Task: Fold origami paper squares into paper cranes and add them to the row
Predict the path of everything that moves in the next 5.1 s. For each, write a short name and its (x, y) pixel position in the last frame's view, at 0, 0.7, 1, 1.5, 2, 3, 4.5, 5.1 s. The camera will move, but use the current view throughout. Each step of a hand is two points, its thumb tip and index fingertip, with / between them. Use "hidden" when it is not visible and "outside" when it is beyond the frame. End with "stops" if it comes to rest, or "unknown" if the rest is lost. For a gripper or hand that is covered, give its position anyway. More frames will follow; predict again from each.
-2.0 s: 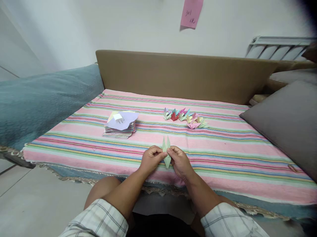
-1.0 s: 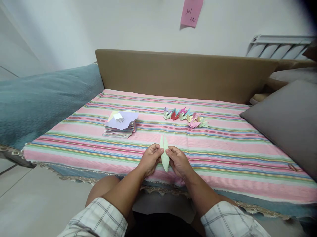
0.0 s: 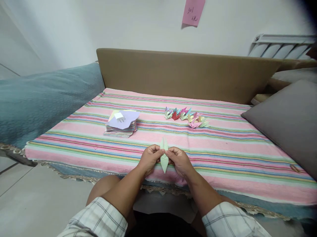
left hand: (166, 149)/(161, 153) (166, 151)/(163, 153) (167, 150)/(163, 154) (169, 152)/(167, 154) (171, 155)/(167, 157) (166, 149)/(160, 152) (167, 153)/(163, 157) (168, 152)/(166, 156)

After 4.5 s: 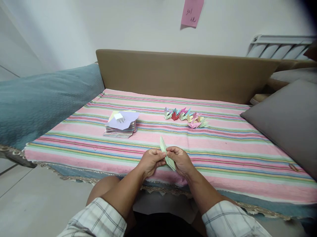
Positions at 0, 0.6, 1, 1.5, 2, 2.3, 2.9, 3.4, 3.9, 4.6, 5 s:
light green origami paper: (167, 156) (168, 155) (167, 155) (168, 158) (168, 158) (168, 158) (169, 160) (167, 159) (168, 160) (169, 162) (167, 163)
left hand: (167, 154)/(163, 157) (168, 153)/(165, 156) (167, 152)/(163, 156) (168, 156)/(163, 159) (168, 155)/(164, 158) (168, 155)/(163, 158) (172, 158)/(166, 161) (169, 158)/(161, 163) stops

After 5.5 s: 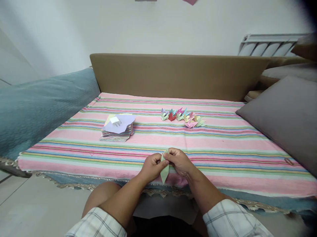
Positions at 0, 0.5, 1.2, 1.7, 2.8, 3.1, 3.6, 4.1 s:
light green origami paper: (165, 166) (165, 166) (164, 163) (165, 163) (161, 155) (160, 153) (161, 152) (162, 159)
left hand: (168, 161)/(160, 166) (168, 159)/(160, 166) (165, 155)/(161, 164) (168, 159)/(164, 164) (161, 153)/(159, 152) (162, 154)/(156, 152) (162, 152)/(156, 155) (161, 152)/(157, 155)
right hand: (163, 154)/(166, 158) (165, 152)/(167, 155) (171, 145)/(167, 148) (165, 151)/(166, 152) (161, 156)/(161, 152) (165, 155)/(162, 154) (163, 153)/(163, 145) (161, 155)/(160, 155)

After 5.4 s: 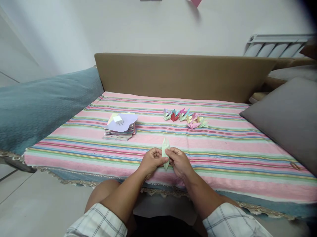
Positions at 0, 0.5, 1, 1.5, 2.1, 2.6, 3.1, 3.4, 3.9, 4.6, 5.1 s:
light green origami paper: (165, 155) (165, 156) (166, 155) (168, 154) (169, 156) (165, 161) stops
left hand: (170, 158)/(163, 155) (169, 157)/(166, 160) (170, 158)/(167, 162) (172, 162)/(164, 166) (166, 165)/(161, 168) (161, 161)/(165, 160) (162, 164)/(169, 161) (166, 167)/(167, 162) (165, 161)/(163, 164) (165, 159)/(164, 160) (164, 158)/(163, 160)
right hand: (166, 150)/(167, 153) (166, 149)/(167, 153) (166, 149)/(169, 155) (168, 148)/(172, 154) (167, 149)/(170, 150) (168, 157)/(165, 157) (169, 162)/(165, 161) (170, 161)/(166, 161) (171, 163)/(168, 162) (168, 158)/(170, 161) (168, 157)/(170, 159)

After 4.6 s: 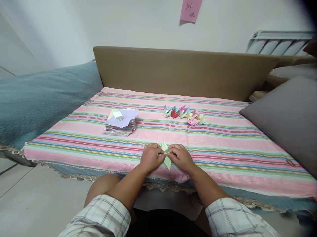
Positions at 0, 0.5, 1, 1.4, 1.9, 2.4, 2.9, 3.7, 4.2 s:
left hand: (165, 155)/(163, 156) (164, 154)/(163, 156) (164, 154)/(163, 153) (164, 154)/(166, 150) (164, 154)/(161, 153) (164, 154)/(166, 149) (164, 154)/(165, 149) (163, 154)/(161, 141) (165, 152)/(163, 155)
right hand: (168, 154)/(169, 156) (168, 152)/(169, 155) (168, 151)/(170, 154) (169, 152)/(170, 152) (168, 151)/(168, 151) (168, 150)/(168, 152) (168, 152)/(170, 150) (169, 151)/(167, 145) (167, 150)/(168, 142)

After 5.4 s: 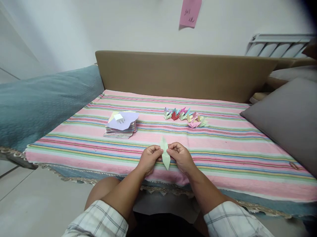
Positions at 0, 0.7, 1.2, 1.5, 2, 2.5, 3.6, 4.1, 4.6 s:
left hand: (165, 150)/(162, 152) (161, 156)/(163, 156) (164, 163)/(164, 156) (164, 158)/(161, 158) (163, 158)/(161, 158) (163, 156)/(160, 158) (163, 157)/(162, 155) (168, 153)/(165, 157) (168, 154)/(163, 159)
right hand: (167, 150)/(170, 149) (169, 158)/(165, 157) (168, 168)/(164, 158) (167, 158)/(167, 159) (168, 155)/(169, 160) (168, 156)/(169, 159) (167, 157)/(167, 154) (168, 152)/(172, 139) (168, 146)/(168, 149)

